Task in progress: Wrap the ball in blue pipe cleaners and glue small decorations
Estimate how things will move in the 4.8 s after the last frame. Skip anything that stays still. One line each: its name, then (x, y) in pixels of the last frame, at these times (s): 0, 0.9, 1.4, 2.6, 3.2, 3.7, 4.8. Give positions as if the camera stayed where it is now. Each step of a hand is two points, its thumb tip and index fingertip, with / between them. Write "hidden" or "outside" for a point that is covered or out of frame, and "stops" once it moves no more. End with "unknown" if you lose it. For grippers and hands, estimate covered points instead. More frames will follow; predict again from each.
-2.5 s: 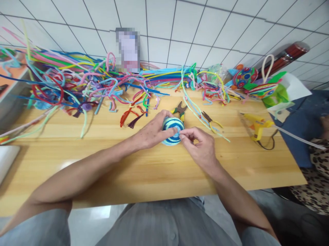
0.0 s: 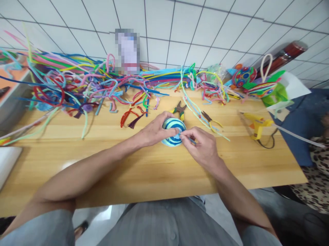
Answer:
blue and green striped ball: (173, 132) (176, 136) (177, 139) (170, 109) (166, 96) (159, 82) (176, 107)
yellow-handled needle-nose pliers: (211, 121) (211, 121) (211, 121) (234, 116) (214, 127) (203, 136) (209, 134)
light blue pipe cleaner: (182, 135) (188, 142) (186, 146) (194, 109) (195, 77) (186, 59) (208, 98)
left hand: (178, 131)/(176, 120) (180, 140)/(177, 123) (182, 145)/(178, 129) (174, 108)/(162, 98) (166, 89)/(156, 84) (159, 76)/(150, 70) (178, 103)/(169, 95)
right hand: (183, 134)/(181, 138) (185, 142)/(186, 143) (185, 148)/(184, 151) (241, 118)/(229, 120) (225, 125)/(203, 133) (203, 130)/(203, 140) (214, 139)/(209, 135)

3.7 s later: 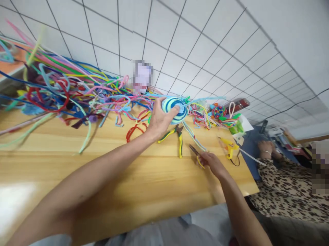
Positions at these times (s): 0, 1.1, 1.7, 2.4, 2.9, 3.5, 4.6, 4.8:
blue and green striped ball: (174, 110) (183, 130) (182, 130) (182, 132) (183, 132) (185, 133) (184, 136) (183, 136)
yellow-handled needle-nose pliers: (198, 155) (203, 153) (206, 149) (197, 155) (195, 145) (191, 140) (190, 143) (191, 143)
light blue pipe cleaner: (198, 101) (207, 127) (207, 125) (207, 126) (210, 131) (211, 136) stops
left hand: (177, 107)/(167, 99) (187, 128)/(177, 119) (186, 128)/(177, 120) (185, 129)/(177, 121) (187, 132)/(179, 122) (188, 135)/(180, 122) (188, 139)/(181, 125) (188, 138)/(180, 125)
right hand: (200, 150)/(197, 158) (208, 158)/(203, 154) (216, 149)/(200, 153) (204, 159)/(191, 158) (195, 150)/(195, 140) (190, 145)/(193, 136) (190, 148)/(191, 143) (191, 149)/(190, 143)

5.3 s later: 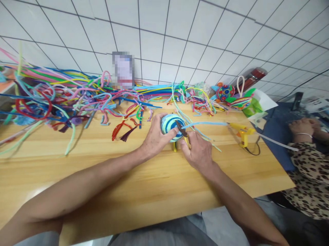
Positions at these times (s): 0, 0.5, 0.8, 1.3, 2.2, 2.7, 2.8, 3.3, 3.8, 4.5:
yellow-handled needle-nose pliers: (185, 134) (186, 134) (189, 136) (198, 134) hidden hidden hidden hidden hidden hidden
light blue pipe cleaner: (204, 124) (203, 127) (202, 131) (199, 121) (202, 116) (197, 114) (197, 115) (198, 118) (195, 122) (196, 118)
right hand: (183, 139)/(184, 136) (184, 140)/(185, 132) (189, 143)/(186, 134) (196, 140)/(194, 130) (181, 121)/(182, 124) (180, 122)/(181, 123) (180, 122)/(182, 123) (180, 124)/(180, 129) (179, 126)/(179, 129) (181, 124)/(184, 128)

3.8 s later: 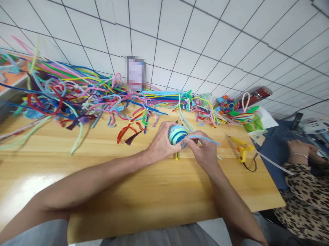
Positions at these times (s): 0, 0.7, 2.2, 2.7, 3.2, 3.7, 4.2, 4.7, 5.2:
yellow-handled needle-nose pliers: hidden hidden (207, 142) (207, 142) (207, 142) (207, 142) (207, 142) (207, 140) (199, 151)
light blue pipe cleaner: (200, 137) (201, 132) (193, 132) (195, 130) (184, 154) (197, 141) (200, 133) (199, 138) (198, 134)
left hand: (181, 141)/(176, 125) (182, 144)/(179, 129) (179, 140)/(179, 133) (180, 139)/(177, 134) stops
right hand: (185, 138)/(184, 141) (186, 136)/(188, 139) (179, 140)/(179, 133) (181, 140)/(179, 131) (182, 139)/(179, 140) (184, 138)/(182, 139) (212, 136)/(215, 141) (208, 143)/(209, 140) (199, 155)/(199, 150)

